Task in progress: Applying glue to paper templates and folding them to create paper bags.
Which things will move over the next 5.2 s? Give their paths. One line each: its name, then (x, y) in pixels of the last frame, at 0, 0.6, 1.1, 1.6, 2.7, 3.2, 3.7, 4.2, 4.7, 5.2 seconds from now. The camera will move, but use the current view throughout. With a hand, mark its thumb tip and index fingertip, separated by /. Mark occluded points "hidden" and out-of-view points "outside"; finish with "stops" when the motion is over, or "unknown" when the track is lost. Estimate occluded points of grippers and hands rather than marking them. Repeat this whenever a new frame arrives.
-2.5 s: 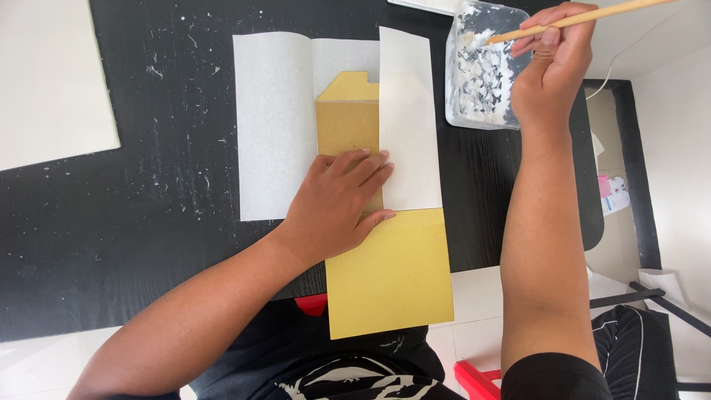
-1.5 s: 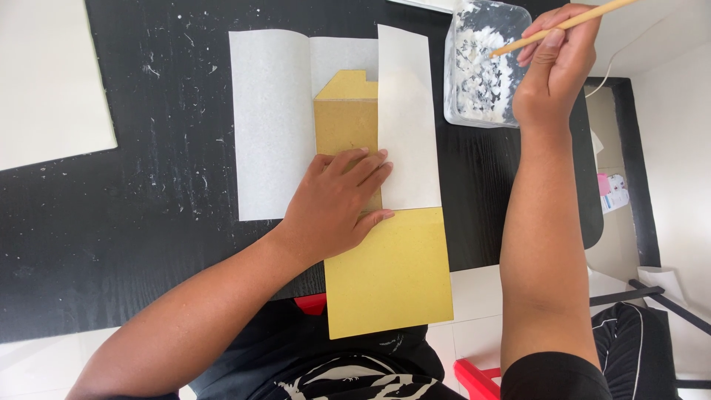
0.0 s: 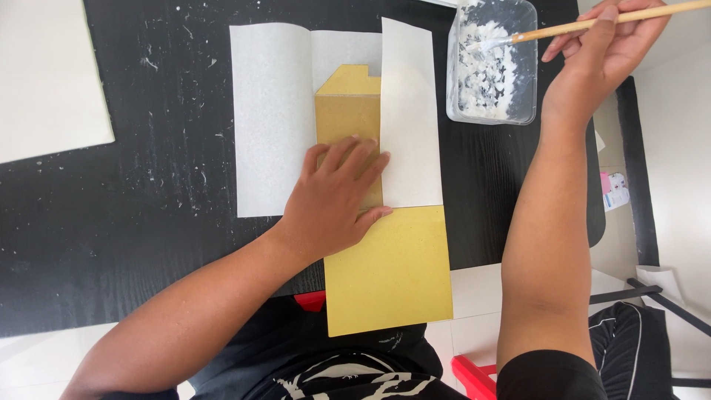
wooden-handled glue brush: (600, 22) (441, 99) (340, 122) (336, 148) (340, 167) (339, 167) (338, 144) (333, 143) (313, 108) (273, 47)
left hand: (389, 210)/(382, 161) (394, 215)/(385, 155) (393, 212)/(379, 157) (395, 208)/(371, 145) (377, 194)/(376, 147) (379, 198)/(375, 145) (393, 208)/(376, 154) (394, 210)/(375, 155) (392, 211)/(378, 159) (395, 214)/(387, 157)
right hand: (611, 9)/(612, 12) (450, 86)/(483, 78) (295, 139)/(309, 125) (298, 164)/(313, 148) (295, 182)/(303, 176) (293, 189)/(299, 179) (292, 159)/(305, 149) (290, 165)/(303, 154) (273, 134)/(287, 121) (241, 95)/(254, 75)

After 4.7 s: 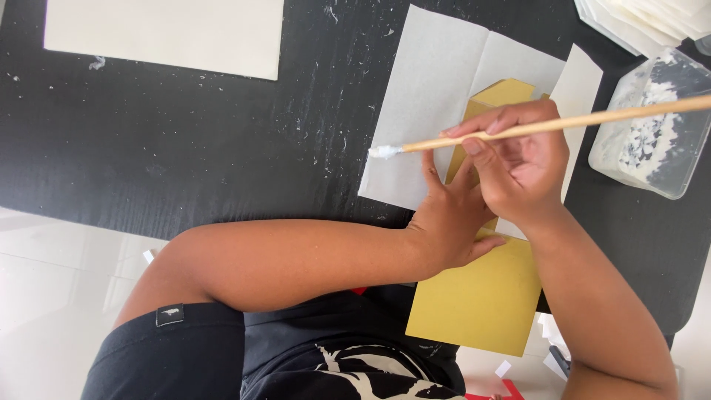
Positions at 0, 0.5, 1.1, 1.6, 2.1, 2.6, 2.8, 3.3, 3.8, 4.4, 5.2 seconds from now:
wooden-handled glue brush: (533, 128) (528, 56) (534, 55) (535, 53) (543, 50) (555, 37) (537, 27) (546, 26) (546, 35) (550, 35) (548, 20)
right hand: (468, 136)/(495, 130) (461, 89)/(486, 75) (468, 84)/(495, 68) (469, 76)/(498, 62) (479, 63)/(511, 52) (503, 43)/(532, 38) (498, 27)/(520, 33) (501, 30)/(529, 25) (495, 43)/(526, 34) (487, 43)/(516, 29) (495, 20)/(527, 19)

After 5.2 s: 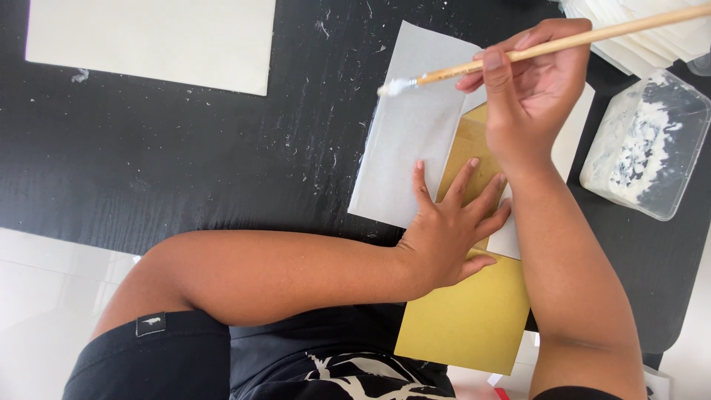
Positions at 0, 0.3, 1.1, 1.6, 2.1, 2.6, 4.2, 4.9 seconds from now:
wooden-handled glue brush: (539, 50) (543, 51) (533, 27) (521, 32) (517, 25) (507, 10) outside outside
right hand: (486, 48)/(518, 48) (487, 48)/(519, 49) (495, 39)/(507, 34) (491, 32)/(505, 33) (488, 28)/(499, 26) outside outside outside

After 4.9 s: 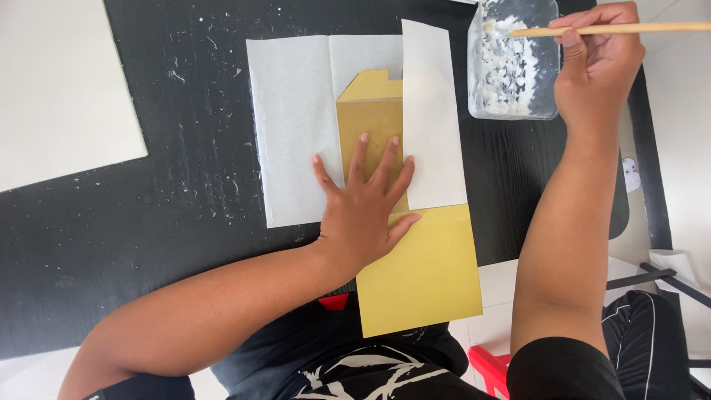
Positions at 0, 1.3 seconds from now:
right hand: (569, 19)/(579, 26) (590, 19)/(596, 24)

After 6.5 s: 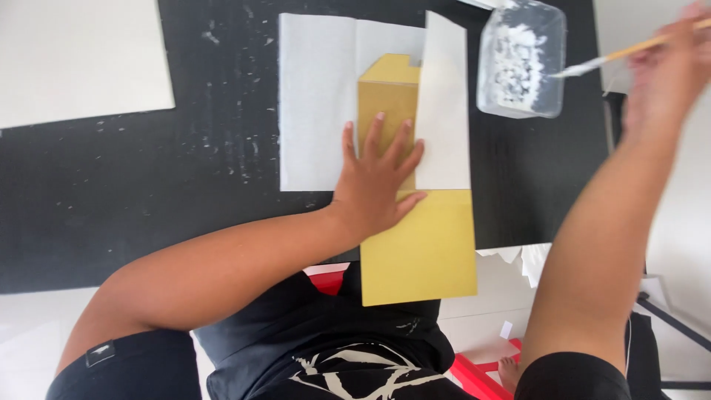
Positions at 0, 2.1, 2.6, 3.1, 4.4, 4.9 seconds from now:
wooden-handled glue brush: (650, 43) hidden hidden (552, 56) stops
left hand: (422, 196)/(423, 145) (417, 193)/(417, 147) (421, 197)/(418, 148) (411, 190)/(408, 142) unknown

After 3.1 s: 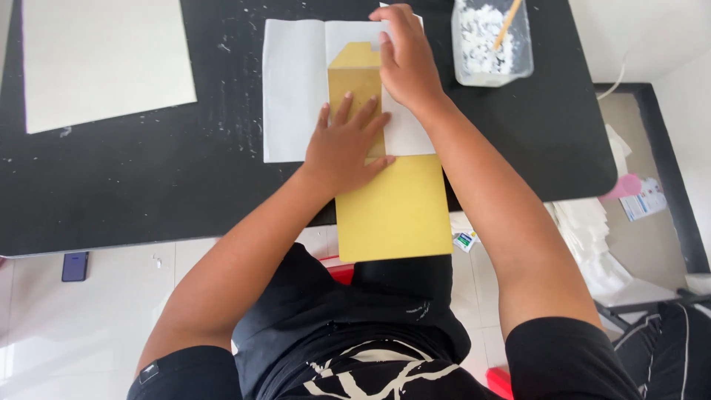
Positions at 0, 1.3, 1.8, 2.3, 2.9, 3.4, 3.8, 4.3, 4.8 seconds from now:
right hand: (387, 34)/(372, 20) (394, 125)/(400, 95) (395, 125)/(401, 95) (394, 126)/(398, 96) (396, 126)/(393, 96) stops

